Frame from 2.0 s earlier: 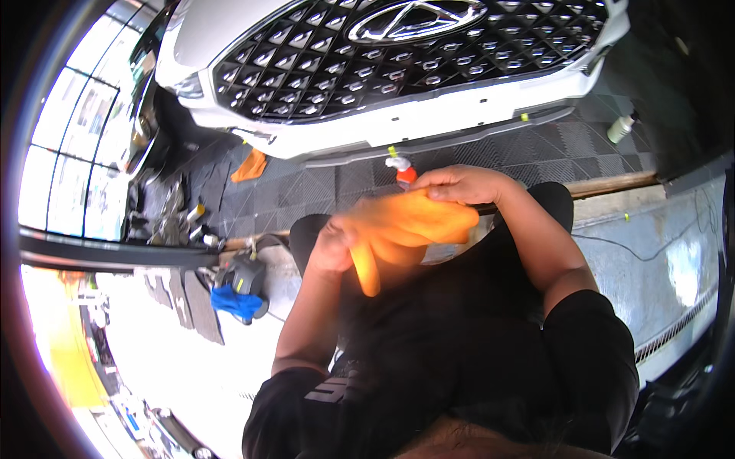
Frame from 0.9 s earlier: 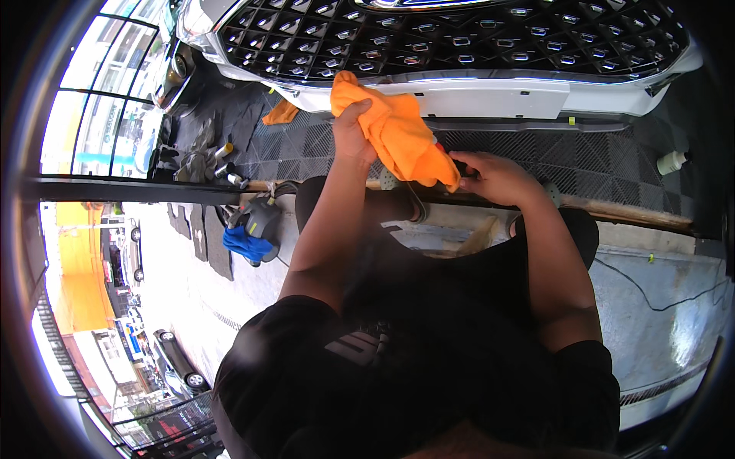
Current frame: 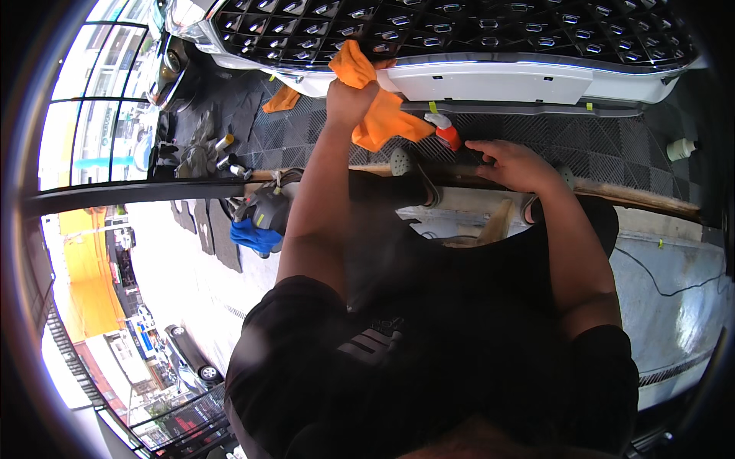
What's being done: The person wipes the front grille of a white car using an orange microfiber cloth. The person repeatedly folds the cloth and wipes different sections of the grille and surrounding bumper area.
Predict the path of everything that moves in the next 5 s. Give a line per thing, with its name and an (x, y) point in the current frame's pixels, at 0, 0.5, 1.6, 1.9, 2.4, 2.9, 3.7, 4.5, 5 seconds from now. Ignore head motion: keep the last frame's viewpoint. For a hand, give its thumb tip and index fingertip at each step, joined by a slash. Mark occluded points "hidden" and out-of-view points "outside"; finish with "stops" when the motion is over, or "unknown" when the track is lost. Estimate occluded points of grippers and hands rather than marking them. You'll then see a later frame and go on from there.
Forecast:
orange microfiber cloth: (379, 111) (375, 122) (378, 113) (353, 85) (377, 106) (367, 119) (317, 69) (385, 100) (353, 108)
left hand: (374, 84)/(366, 78) (375, 85)/(363, 77) (369, 68)/(356, 67) (362, 90)/(350, 91) (375, 78)/(361, 80) (365, 88)/(348, 90) (323, 82)/(315, 74) (378, 73)/(368, 65) (352, 79)/(336, 77)

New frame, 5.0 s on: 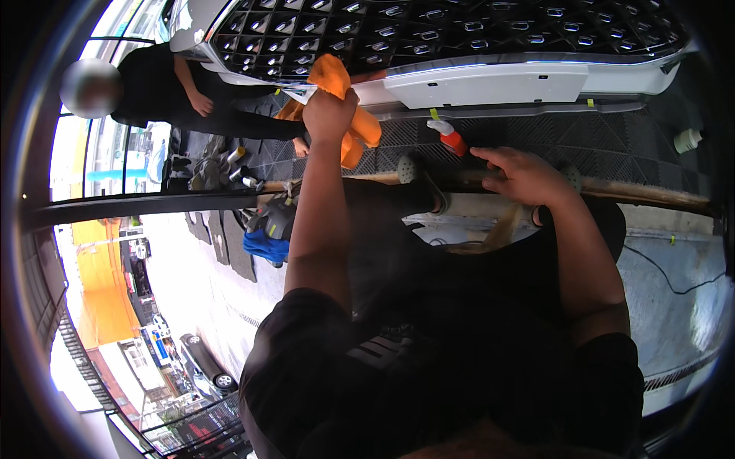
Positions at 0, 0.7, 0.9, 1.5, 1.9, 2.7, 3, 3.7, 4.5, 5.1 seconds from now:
orange microfiber cloth: (354, 120) (398, 123) (365, 113) (386, 115) (383, 147) (365, 139) (372, 119) (317, 126) (363, 97) (386, 102)
left hand: (351, 92)/(336, 91) (370, 74)/(363, 64) (361, 77)/(340, 66) (345, 67)/(353, 61) (376, 133)/(368, 115) (352, 101)/(338, 96) (359, 85)/(349, 84) (348, 106)/(346, 99) (343, 84)/(353, 71) (369, 79)/(387, 70)
right hand: (486, 185)/(474, 148) (480, 185)/(466, 157) (478, 185)/(464, 155) (480, 182)/(466, 151) (482, 184)/(466, 149) (488, 184)/(475, 150) (502, 176)/(493, 144) (591, 214)/(604, 192) (583, 193)/(594, 176) (575, 186)/(587, 169)

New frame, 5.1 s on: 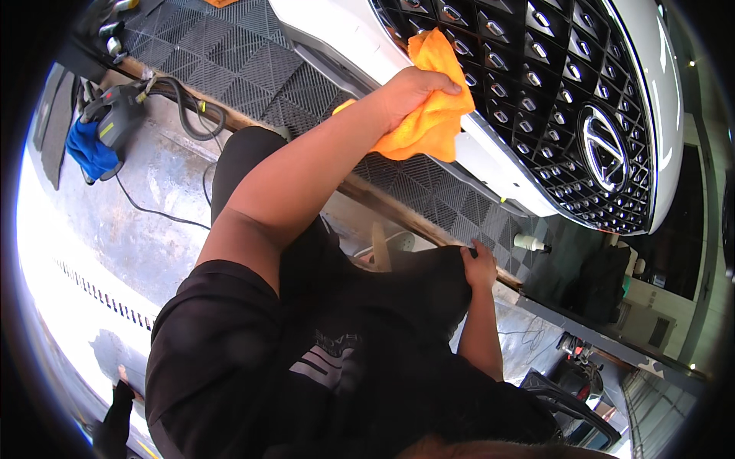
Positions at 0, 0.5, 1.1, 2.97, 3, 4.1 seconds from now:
orange microfiber cloth: (432, 112) (411, 43) (375, 44) (284, 61) (292, 66) (435, 103)
left hand: (456, 91)/(458, 90) (403, 71)/(394, 52) (371, 71)/(360, 63) (360, 63)/(365, 46) (365, 72)/(371, 55) (435, 138)/(423, 127)

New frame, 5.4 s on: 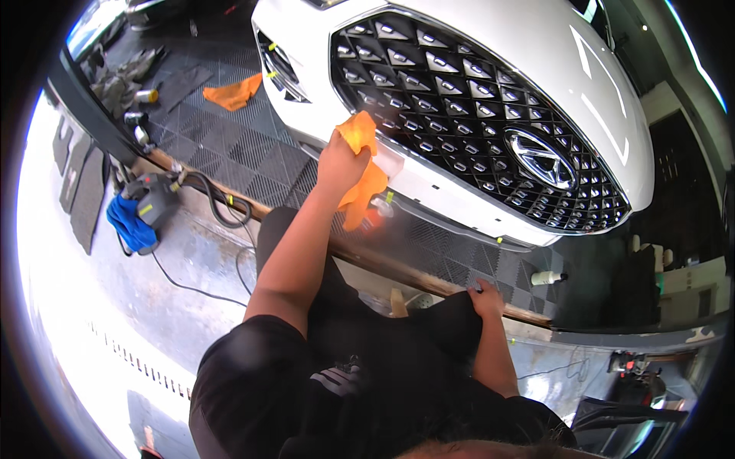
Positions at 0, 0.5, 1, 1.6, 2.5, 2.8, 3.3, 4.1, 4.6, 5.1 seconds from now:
orange microfiber cloth: (365, 174) (360, 31) (427, 57) (406, 47) (352, 49) (314, 80) (332, 83) (307, 48) (300, 53) (287, 50)
left hand: (363, 150)/(358, 134) (426, 74)/(407, 51) (451, 96)/(471, 69) (456, 81)/(463, 62) (379, 13)/(372, 2) (324, 23)/(315, 21) (343, 14)/(337, 15) (364, 35)/(360, 32) (352, 38)/(356, 28) (346, 37)/(348, 29)
right hand: (468, 288)/(478, 280) (421, 278)/(424, 263) (425, 279)/(427, 266) (419, 277)/(420, 263) (421, 284)/(423, 271) (423, 284)/(425, 271) (420, 278)/(422, 268) (489, 307)/(500, 300) (490, 302)/(500, 296) (488, 296)/(500, 287)

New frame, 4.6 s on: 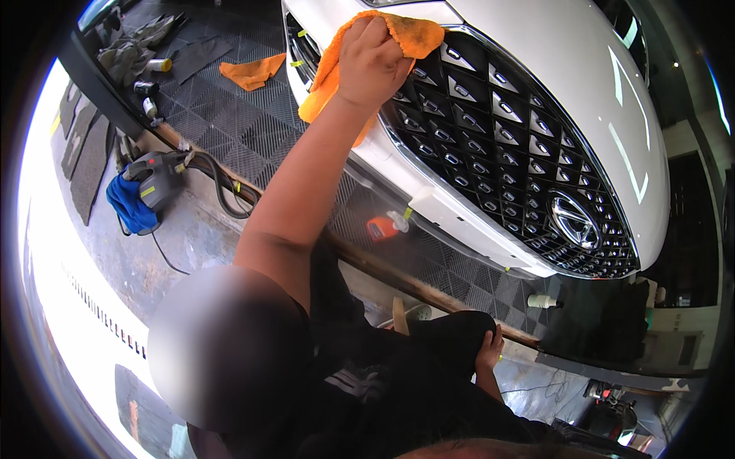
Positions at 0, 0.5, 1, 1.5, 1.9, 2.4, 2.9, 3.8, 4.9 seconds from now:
orange microfiber cloth: (339, 60) (325, 55) (337, 45) (398, 47) (388, 63) (374, 150) (375, 181) (483, 155) (450, 138)
left hand: (402, 52)/(410, 41) (397, 51)/(403, 43) (413, 50)/(420, 42) (408, 57)/(414, 48) (401, 67)/(402, 57) (357, 113)/(391, 94) (379, 121)/(387, 121) (417, 174)/(421, 138) (384, 172)/(390, 148)
right hand: (488, 332)/(498, 326) (487, 326)/(500, 318) (486, 324)/(500, 316) (487, 326)/(500, 318) (486, 327)/(500, 319) (461, 210)/(473, 173) (407, 171)/(405, 155) (492, 69)/(473, 49) (451, 40)/(447, 32)

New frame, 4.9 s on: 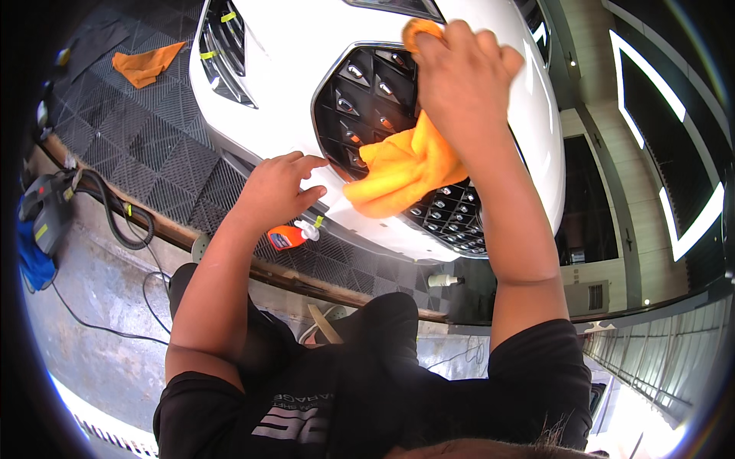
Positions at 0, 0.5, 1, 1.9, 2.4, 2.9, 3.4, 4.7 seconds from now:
orange microfiber cloth: (413, 158) (353, 253) (364, 288) (335, 255) (307, 245) (327, 243) (314, 248) (345, 225)
left hand: (318, 187)/(324, 160) (382, 226)/(388, 196) (369, 260)/(360, 255) (346, 219)/(359, 216) (330, 218)/(333, 212) (358, 226)/(357, 225) (356, 232)/(347, 228) (351, 186)/(354, 173)
right hand: (433, 60)/(428, 50) (403, 234)/(395, 220) (380, 273)/(385, 257) (580, 297)/(610, 282) unknown

